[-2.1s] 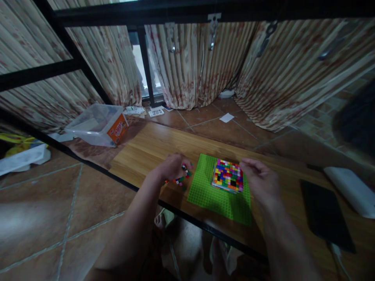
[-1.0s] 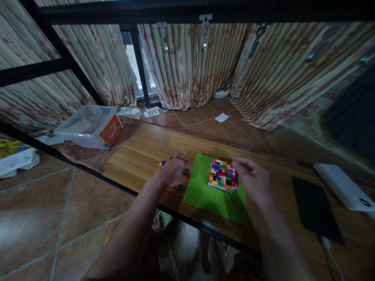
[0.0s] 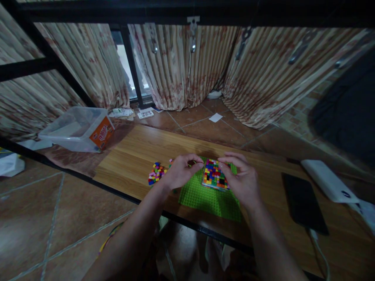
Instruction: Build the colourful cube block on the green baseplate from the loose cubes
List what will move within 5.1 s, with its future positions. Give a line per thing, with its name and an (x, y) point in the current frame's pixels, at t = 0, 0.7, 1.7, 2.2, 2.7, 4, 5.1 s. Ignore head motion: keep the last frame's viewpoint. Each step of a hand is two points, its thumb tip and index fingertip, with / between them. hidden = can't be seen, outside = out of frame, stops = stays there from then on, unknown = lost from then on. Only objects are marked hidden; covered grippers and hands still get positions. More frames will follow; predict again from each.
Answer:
left hand: (203, 166)/(203, 167) (202, 161)/(198, 168) (208, 179)/(213, 175) (210, 180)/(214, 177) (209, 181)/(214, 178) (176, 156)/(179, 156) (210, 183)/(216, 179)
right hand: (222, 164)/(218, 162) (213, 167)/(210, 165) (213, 169)/(214, 167) (214, 167)/(214, 165) (213, 168)/(213, 165) (182, 184)/(175, 183) (216, 173)/(209, 168)

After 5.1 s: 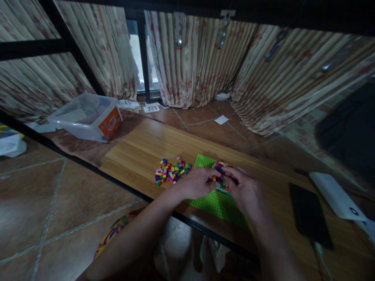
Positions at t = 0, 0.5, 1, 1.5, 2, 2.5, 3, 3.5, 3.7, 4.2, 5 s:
left hand: (219, 185)/(224, 182) (220, 184)/(226, 182) (220, 185)/(226, 182) (220, 185)/(226, 182) (216, 182)/(222, 180) (188, 150)/(191, 146) (181, 146)/(185, 143) (182, 148)/(185, 143) (186, 150)/(190, 147) (213, 177)/(218, 178) (216, 180)/(222, 179)
right hand: (226, 176)/(219, 170) (227, 175)/(224, 168) (227, 171)/(227, 169) (226, 173)/(227, 169) (225, 173)/(226, 171) (224, 169)/(222, 169) (177, 189)/(175, 190) (182, 184)/(175, 182) (200, 177)/(193, 175) (221, 175)/(219, 174) (226, 172)/(223, 170)

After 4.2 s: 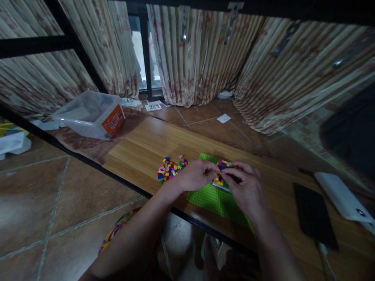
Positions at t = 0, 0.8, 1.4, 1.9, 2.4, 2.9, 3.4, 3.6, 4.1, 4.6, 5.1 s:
small dark green cube: hidden hidden hidden hidden hidden (182, 179) (193, 169) (204, 166) (215, 164) (218, 171) hidden
left hand: (216, 176)/(222, 177) (220, 179)/(225, 178) (221, 183)/(221, 181) (214, 176)/(218, 172) (185, 148)/(188, 142) (185, 149)/(188, 145) (193, 159)/(199, 160) (202, 167)/(206, 170) (210, 165)/(217, 165) (215, 172)/(220, 172) (219, 171)/(223, 173)
right hand: (225, 173)/(222, 172) (229, 170)/(227, 169) (229, 171)/(225, 171) (233, 169)/(229, 168) (205, 177)/(200, 174) (182, 182)/(180, 174) (198, 172)/(196, 163) (205, 169)/(206, 160) (220, 167)/(220, 157) (251, 162)/(248, 157) (252, 163)/(248, 159)

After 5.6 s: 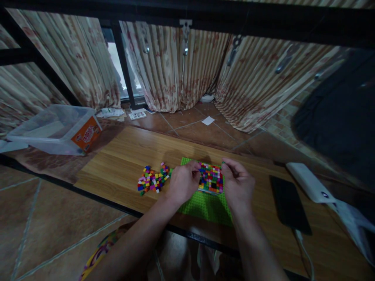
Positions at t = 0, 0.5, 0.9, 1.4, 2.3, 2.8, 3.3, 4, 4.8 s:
left hand: (197, 173)/(202, 169) (199, 173)/(202, 172) (199, 173)/(201, 172) (195, 178)/(202, 178) (198, 180)/(202, 181) (197, 188)/(201, 183) (162, 168)/(169, 170) (169, 181)/(175, 181) (172, 176)/(176, 179)
right hand: (224, 164)/(221, 160) (221, 166)/(219, 163) (209, 172)/(205, 171) (202, 175)/(200, 174) (206, 173)/(203, 173) (205, 172)/(203, 174) (207, 169)/(205, 169) stops

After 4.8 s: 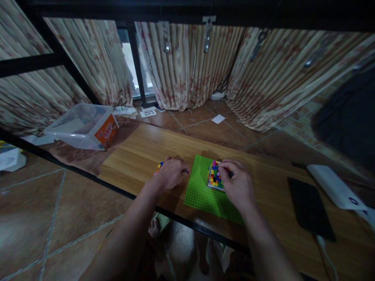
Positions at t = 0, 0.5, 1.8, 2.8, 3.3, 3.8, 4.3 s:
small blue cube: (187, 173) (208, 168) (213, 171) hidden hidden hidden hidden
left hand: (185, 173)/(189, 176) (206, 171)/(212, 167) (214, 174)/(215, 173) (215, 173)/(213, 168) (218, 173)/(215, 169) (217, 168)/(216, 167) (216, 170)/(215, 169)
right hand: (221, 167)/(218, 167) (221, 167)/(217, 164) (233, 163)/(228, 161) (238, 164)/(235, 164) (239, 175)/(237, 174) (234, 180)/(232, 180) (231, 178)/(233, 179)

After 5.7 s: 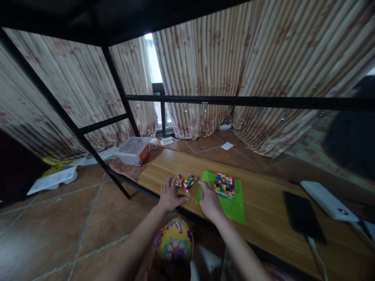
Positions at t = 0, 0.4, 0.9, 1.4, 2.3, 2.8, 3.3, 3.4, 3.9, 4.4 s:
pile of loose colourful cubes: (186, 183) (192, 183) (193, 185) (191, 185) (187, 183) stops
small green cube: hidden hidden hidden (200, 185) (227, 177) (227, 178) (215, 172) (215, 172) (216, 172) (217, 174)
left hand: (188, 200)/(177, 178) (196, 195)/(190, 172) (195, 190)/(195, 178) (192, 178)/(193, 173) (227, 179)/(227, 179) (227, 180)/(228, 180) (216, 173)/(216, 173) (216, 173)/(216, 173) (217, 174)/(217, 174) (219, 176)/(219, 176)
right hand: (204, 193)/(197, 182) (200, 186)/(193, 175) (198, 184)/(194, 180) (202, 186)/(200, 180) (229, 179)/(226, 178) (232, 180)/(228, 180) (235, 184)/(234, 185) (233, 186)/(233, 186) stops

